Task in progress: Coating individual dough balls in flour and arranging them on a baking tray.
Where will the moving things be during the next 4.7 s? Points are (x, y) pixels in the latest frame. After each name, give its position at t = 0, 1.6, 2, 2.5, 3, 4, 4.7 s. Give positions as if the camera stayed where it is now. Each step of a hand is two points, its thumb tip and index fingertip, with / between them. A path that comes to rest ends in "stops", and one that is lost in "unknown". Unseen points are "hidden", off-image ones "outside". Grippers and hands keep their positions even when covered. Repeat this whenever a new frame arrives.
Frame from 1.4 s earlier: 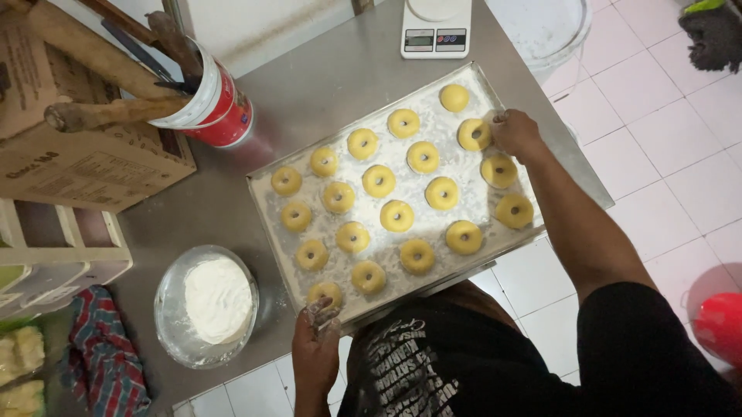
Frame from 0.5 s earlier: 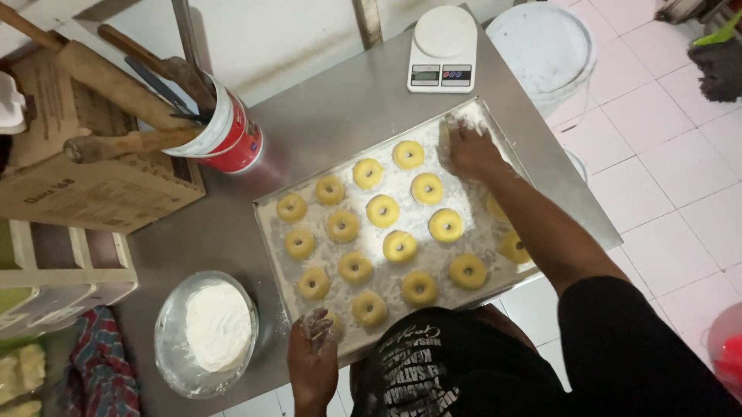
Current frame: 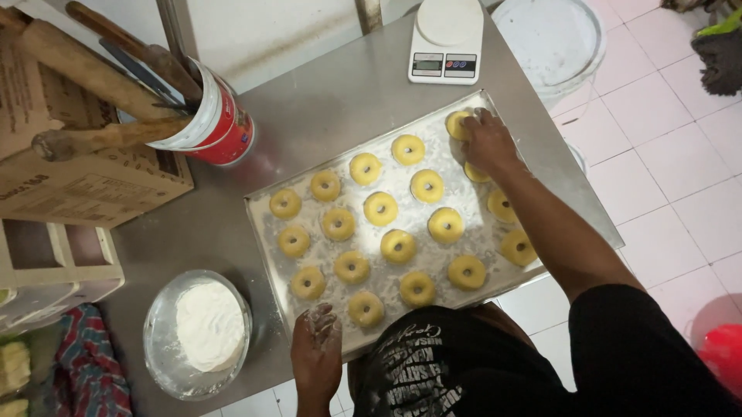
yellow dough ring: (460, 125) (347, 209) (225, 321) (254, 306) (256, 322) (233, 365) (226, 366)
left hand: (335, 322)/(327, 308) (307, 321)/(267, 291) (200, 358)/(212, 336) (243, 310)/(260, 289) (222, 329)/(252, 282) (231, 374)/(227, 346) (225, 376)/(223, 360)
right hand: (464, 143)/(464, 119) (376, 251)/(359, 238) (254, 313)/(245, 293) (269, 330)/(240, 319) (285, 334)/(261, 335) (221, 367)/(230, 354) (231, 372)/(222, 364)

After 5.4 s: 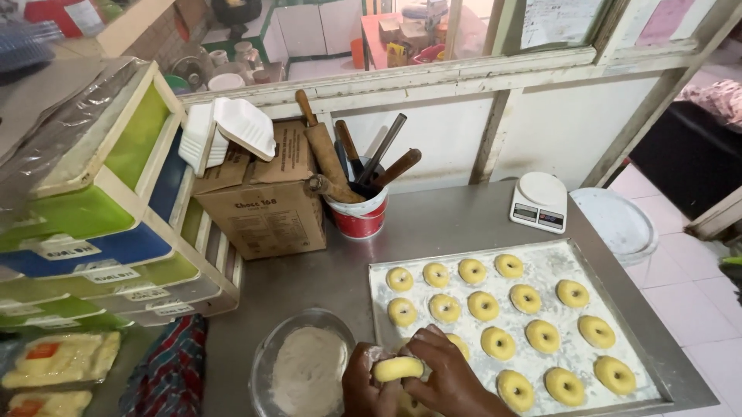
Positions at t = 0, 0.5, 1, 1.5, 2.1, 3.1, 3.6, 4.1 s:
yellow dough ring: (398, 368) (392, 372) (396, 366) (400, 377) (396, 374) (308, 373) (309, 377) (299, 389)
left hand: (399, 359)/(387, 370) (381, 379)/(382, 362) (387, 374)/(385, 351) (396, 372)/(386, 370) (384, 378)/(381, 375) (302, 367)/(287, 349) (272, 373)/(267, 355) (282, 380)/(278, 363)
right hand: (403, 375)/(401, 359) (404, 386)/(400, 372) (398, 380)/(399, 362) (396, 371)/(403, 363) (402, 379)/(400, 366) (325, 363)/(329, 349) (310, 383)/(318, 362) (304, 404)/(297, 370)

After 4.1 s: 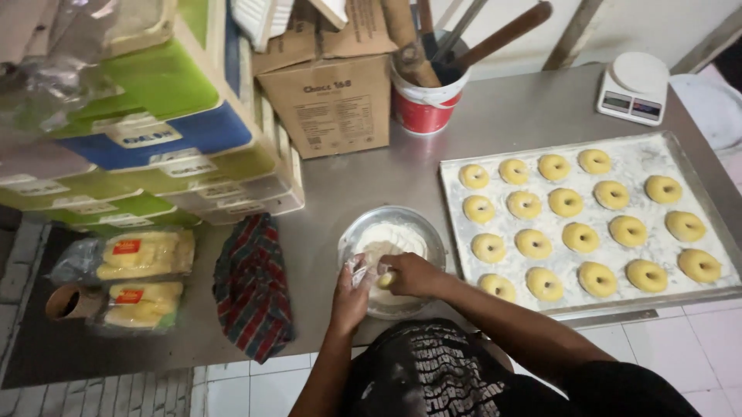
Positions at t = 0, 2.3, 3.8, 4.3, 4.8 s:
yellow dough ring: (386, 278) (635, 159) stops
right hand: (392, 291)/(378, 262) (667, 193)/(666, 174) (660, 190)/(642, 179) (659, 192)/(651, 178) (722, 216)/(707, 209)

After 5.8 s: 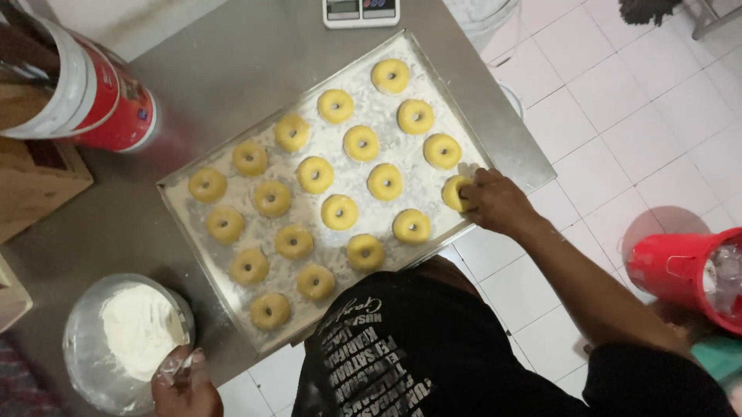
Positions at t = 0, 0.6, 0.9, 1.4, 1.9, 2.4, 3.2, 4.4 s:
left hand: (197, 357)/(184, 352) (204, 351)/(189, 346) (210, 354)/(195, 349) (203, 354)/(190, 350) (211, 339)/(200, 335) (213, 343)/(202, 339) (213, 341)/(202, 335) (197, 388)/(181, 387)
right hand: (471, 213)/(466, 197) (442, 176)/(444, 160) (437, 173)/(445, 165) (465, 177)/(464, 162) (465, 215)/(460, 198) (464, 217)/(465, 198) (478, 208)/(474, 204) (386, 127)/(396, 106)

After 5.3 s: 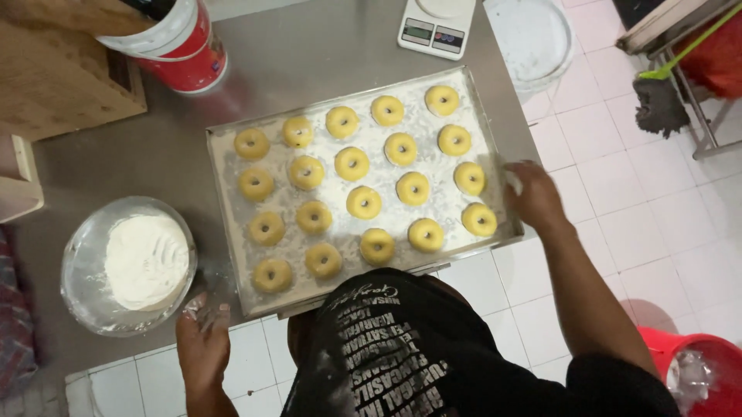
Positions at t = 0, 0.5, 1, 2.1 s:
left hand: (222, 306)/(203, 295) (208, 320)/(194, 311) (205, 317)/(191, 305) (238, 273)/(232, 261)
right hand: (509, 186)/(505, 167) (455, 188)/(475, 172) (457, 190)/(467, 177) (517, 188)/(510, 207)

